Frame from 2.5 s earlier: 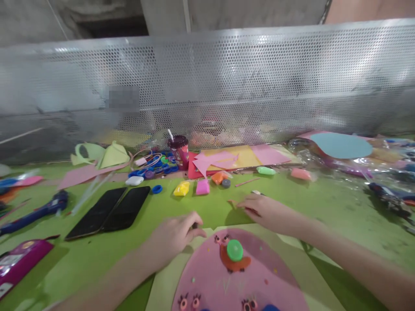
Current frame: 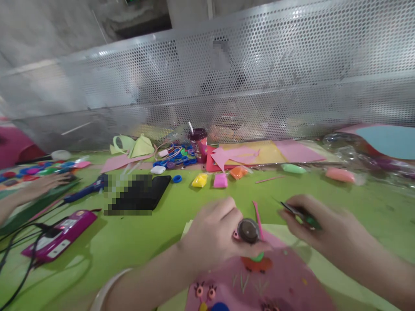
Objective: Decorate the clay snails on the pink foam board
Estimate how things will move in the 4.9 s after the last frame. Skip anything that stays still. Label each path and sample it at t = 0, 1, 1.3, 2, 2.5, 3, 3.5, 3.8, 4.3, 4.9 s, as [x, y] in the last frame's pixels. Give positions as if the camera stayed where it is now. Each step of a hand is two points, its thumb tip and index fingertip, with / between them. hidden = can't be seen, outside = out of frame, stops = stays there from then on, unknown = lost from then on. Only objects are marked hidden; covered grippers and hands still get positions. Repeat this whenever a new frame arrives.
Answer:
gray bottle cap: [248, 231] [250, 219] [251, 226] [285, 276] [252, 227] [255, 234] [257, 237] [256, 239] [256, 241] [254, 236]
green utility knife: [305, 217] [296, 225] [290, 230] [291, 242] [297, 232] [294, 229] [293, 231] [294, 231] [296, 234] [298, 229]
left hand: [272, 244]/[235, 234] [267, 236]/[251, 218] [267, 245]/[254, 221] [294, 292]/[276, 251] [266, 245]/[254, 217] [267, 248]/[255, 226] [271, 252]/[256, 230] [274, 254]/[257, 231] [274, 266]/[258, 235] [276, 262]/[253, 238]
right hand: [283, 214]/[287, 214] [293, 226]/[294, 233] [287, 237]/[293, 236] [298, 252]/[292, 243] [294, 251]/[299, 237] [287, 246]/[299, 235] [285, 246]/[299, 237] [285, 247]/[299, 237] [288, 254]/[301, 239] [288, 236]/[301, 232]

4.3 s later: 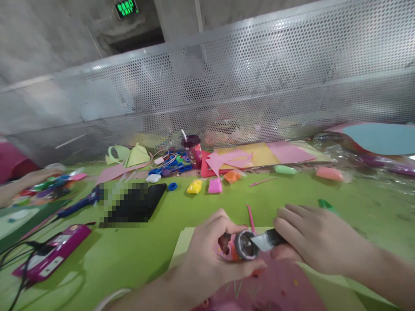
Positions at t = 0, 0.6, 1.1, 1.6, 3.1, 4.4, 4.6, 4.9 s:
gray bottle cap: [246, 245] [243, 240] [242, 237] [241, 236] [241, 236] [241, 240] [244, 244] [247, 251]
left hand: [263, 269]/[248, 239] [265, 264]/[243, 243] [256, 255]/[242, 231] [250, 244]/[239, 231] [255, 250]/[239, 234] [255, 253]/[237, 242] [262, 263]/[242, 242] [267, 274]/[249, 243]
right hand: [274, 255]/[289, 240] [273, 238]/[288, 233] [274, 245]/[287, 240] [276, 235]/[287, 236] [272, 241]/[285, 238] [277, 246]/[290, 242] [275, 248]/[288, 244] [277, 258]/[289, 244]

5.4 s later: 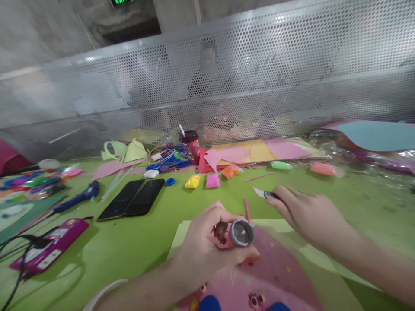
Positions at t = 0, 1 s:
green utility knife: [279, 198] [309, 213]
left hand: [259, 253]/[242, 231] [251, 246]/[248, 229]
right hand: [272, 202]/[281, 205] [259, 231]/[254, 235]

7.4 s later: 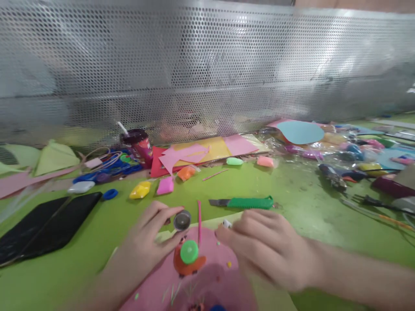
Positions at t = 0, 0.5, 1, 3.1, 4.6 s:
gray bottle cap: [182, 220] [186, 231] [187, 233] [189, 249] [179, 253]
left hand: [182, 226]/[184, 212] [188, 237]/[188, 223] [183, 239]/[189, 235] [195, 256]/[194, 238] [184, 257]/[189, 243]
right hand: [239, 253]/[226, 252] [195, 233]/[191, 231] [198, 239]/[197, 238] [197, 260]/[192, 256] [193, 259]/[185, 262]

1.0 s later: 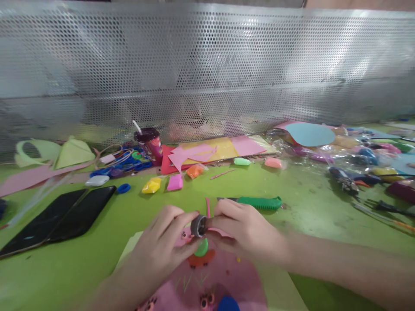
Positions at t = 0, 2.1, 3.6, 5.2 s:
gray bottle cap: [199, 226] [202, 241] [195, 243] [187, 210]
left hand: [195, 233]/[201, 229] [207, 249]/[205, 231] [198, 248]/[203, 235] [189, 216]/[190, 205]
right hand: [210, 232]/[208, 232] [211, 250]/[206, 247] [209, 248]/[202, 250] [226, 207]/[230, 207]

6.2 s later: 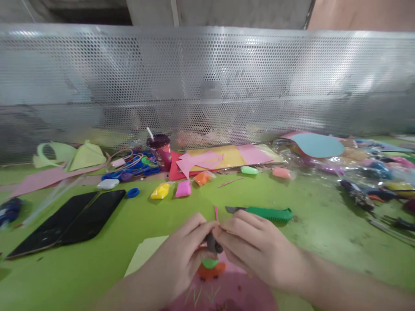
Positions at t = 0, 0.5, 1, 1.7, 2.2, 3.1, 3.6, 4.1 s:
gray bottle cap: [214, 241] [218, 254] [218, 252] [221, 246] [222, 246] [224, 240] stops
left hand: [207, 243]/[220, 244] [216, 257]/[215, 265] [211, 257]/[217, 259] [216, 252]/[224, 250] [215, 254]/[224, 245] [222, 253]/[229, 238] [221, 255]/[226, 233] [220, 257]/[226, 224]
right hand: [224, 241]/[215, 236] [226, 255]/[217, 245] [228, 241]/[219, 242] [229, 229]/[220, 236] [232, 232]/[221, 236] [231, 226]/[226, 232] [233, 231]/[225, 237] [233, 228]/[229, 233]

